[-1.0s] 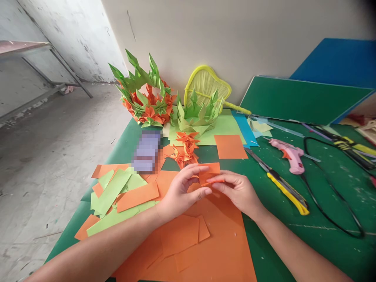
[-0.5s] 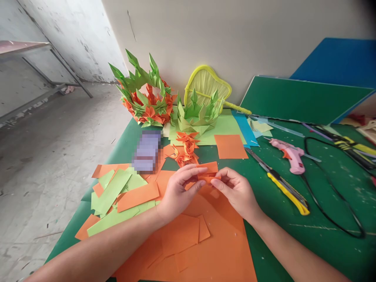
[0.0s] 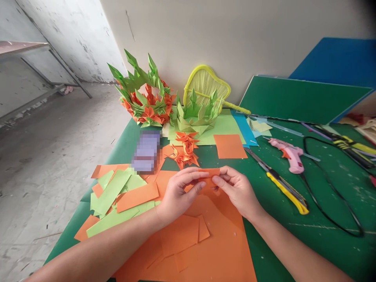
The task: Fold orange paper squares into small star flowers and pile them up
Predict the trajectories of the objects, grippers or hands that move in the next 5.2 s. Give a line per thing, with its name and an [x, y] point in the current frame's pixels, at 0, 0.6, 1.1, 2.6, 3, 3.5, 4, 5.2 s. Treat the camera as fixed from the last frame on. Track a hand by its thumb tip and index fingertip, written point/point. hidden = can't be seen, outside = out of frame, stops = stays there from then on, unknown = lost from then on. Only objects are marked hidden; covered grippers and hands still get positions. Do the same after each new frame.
folded orange paper square: [209, 177] [208, 179] [206, 180] [210, 175] [211, 170] [208, 177] [207, 181] [207, 186]
left hand: [204, 183]/[211, 176] [203, 180]/[205, 173] [208, 185]/[201, 171] [202, 179]/[198, 175] [198, 177]/[200, 180] [207, 187]/[204, 180] [197, 182]/[201, 173] [200, 182]/[202, 176]
right hand: [214, 177]/[213, 178] [213, 177]/[218, 183] [214, 180]/[216, 184] [215, 180]/[220, 163] [218, 177]/[215, 172] [217, 177]/[215, 171] [220, 181]/[215, 170] [214, 182]/[211, 180]

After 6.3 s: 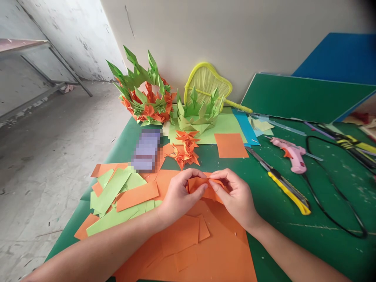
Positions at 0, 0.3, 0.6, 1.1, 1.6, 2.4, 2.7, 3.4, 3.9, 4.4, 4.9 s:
folded orange paper square: [207, 186] [207, 186] [207, 185] [206, 186] [206, 187] [203, 182] [199, 176] [197, 175] stops
left hand: [204, 184]/[203, 179] [203, 184]/[200, 177] [204, 183]/[200, 179] [203, 184]/[198, 177] [202, 188]/[198, 180] [201, 181]/[195, 175] [196, 173]/[188, 169] [196, 171]/[188, 168] [200, 175]/[190, 168] stops
right hand: [213, 182]/[213, 183] [212, 182]/[212, 183] [213, 182]/[213, 183] [211, 183]/[210, 182] [214, 189]/[215, 178] [211, 184]/[216, 170] [211, 183]/[209, 175] [213, 185]/[205, 188] [211, 186]/[204, 190] stops

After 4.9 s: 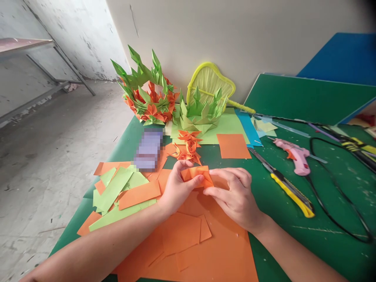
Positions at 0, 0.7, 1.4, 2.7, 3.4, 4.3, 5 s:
folded orange paper square: [199, 175] [202, 177] [202, 175] [215, 195] [201, 177] [208, 191] [212, 189]
left hand: [202, 174]/[192, 168] [204, 176]/[194, 168] [202, 175]/[192, 166] [205, 194]/[207, 192] [200, 174]/[190, 166] [205, 175]/[204, 177] [204, 174]/[200, 179]
right hand: [211, 186]/[206, 193] [215, 182]/[210, 183] [214, 187]/[213, 184] [214, 192]/[215, 190] [214, 177]/[207, 181] [220, 181]/[223, 188] [221, 174]/[223, 182]

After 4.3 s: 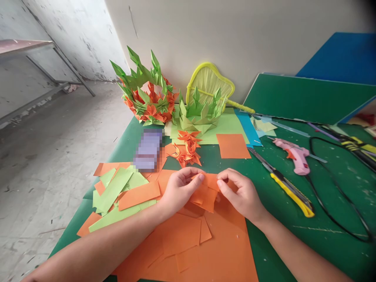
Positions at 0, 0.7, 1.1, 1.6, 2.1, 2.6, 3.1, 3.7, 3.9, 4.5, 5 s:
folded orange paper square: [207, 191] [212, 190] [212, 190] [218, 186] [209, 195] [212, 190] [209, 181] [208, 181] [206, 179] [210, 181] [211, 186]
left hand: [205, 175]/[204, 177] [204, 174]/[200, 179] [205, 175]/[205, 176] [207, 187]/[210, 171] [211, 181]/[207, 180] [208, 181]/[209, 181] [201, 177]/[209, 172] [204, 175]/[202, 172] [203, 173]/[203, 170] [205, 177]/[205, 172] [208, 183]/[211, 179]
right hand: [219, 181]/[223, 189] [221, 174]/[222, 182] [222, 174]/[223, 181] [225, 170]/[224, 175] [218, 179]/[217, 182] [224, 173]/[224, 171] [212, 193]/[214, 168] [208, 191]/[211, 178] [215, 185]/[212, 178] [220, 183]/[215, 180] [216, 181]/[215, 180]

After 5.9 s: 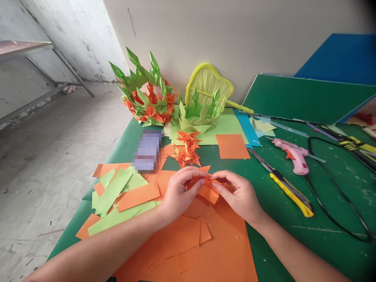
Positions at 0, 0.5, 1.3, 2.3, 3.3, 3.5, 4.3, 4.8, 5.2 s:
folded orange paper square: [208, 186] [209, 189] [209, 188] [210, 183] [205, 175] stops
left hand: [203, 180]/[209, 178] [207, 184]/[211, 182] [201, 185]/[210, 188] [200, 185]/[210, 186] [202, 179]/[205, 167] [202, 179]/[205, 166] [202, 179]/[205, 169] [202, 181]/[207, 173] [203, 182]/[207, 175]
right hand: [214, 183]/[212, 182] [214, 180]/[216, 183] [214, 182]/[215, 184] [216, 184]/[215, 180] [216, 187]/[208, 188] [216, 190]/[203, 191] [214, 194]/[201, 196] [214, 195]/[195, 199] [215, 191]/[203, 197]

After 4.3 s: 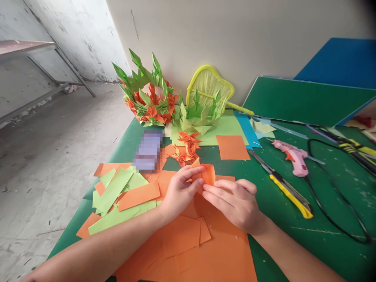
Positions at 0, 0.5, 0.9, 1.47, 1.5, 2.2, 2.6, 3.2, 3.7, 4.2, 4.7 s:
folded orange paper square: [206, 175] [205, 177] [205, 177] [206, 180] [206, 180] [206, 183] [205, 180] [204, 177] [210, 185] [210, 182] [211, 186]
left hand: [203, 179]/[205, 170] [203, 181]/[208, 174] [203, 183]/[208, 175] [205, 184]/[209, 175] [205, 184]/[209, 175] [203, 184]/[209, 175] [201, 181]/[206, 171] [205, 183]/[202, 172] [207, 179]/[201, 180] [205, 176]/[199, 176] [208, 183]/[204, 182]
right hand: [214, 194]/[202, 197] [214, 195]/[195, 199] [215, 191]/[204, 198] [213, 188]/[209, 191] [213, 188]/[209, 191] [214, 183]/[211, 190] [223, 182]/[217, 173] [211, 183]/[220, 194] [218, 179]/[221, 185] [218, 176]/[218, 179] [217, 180]/[216, 184]

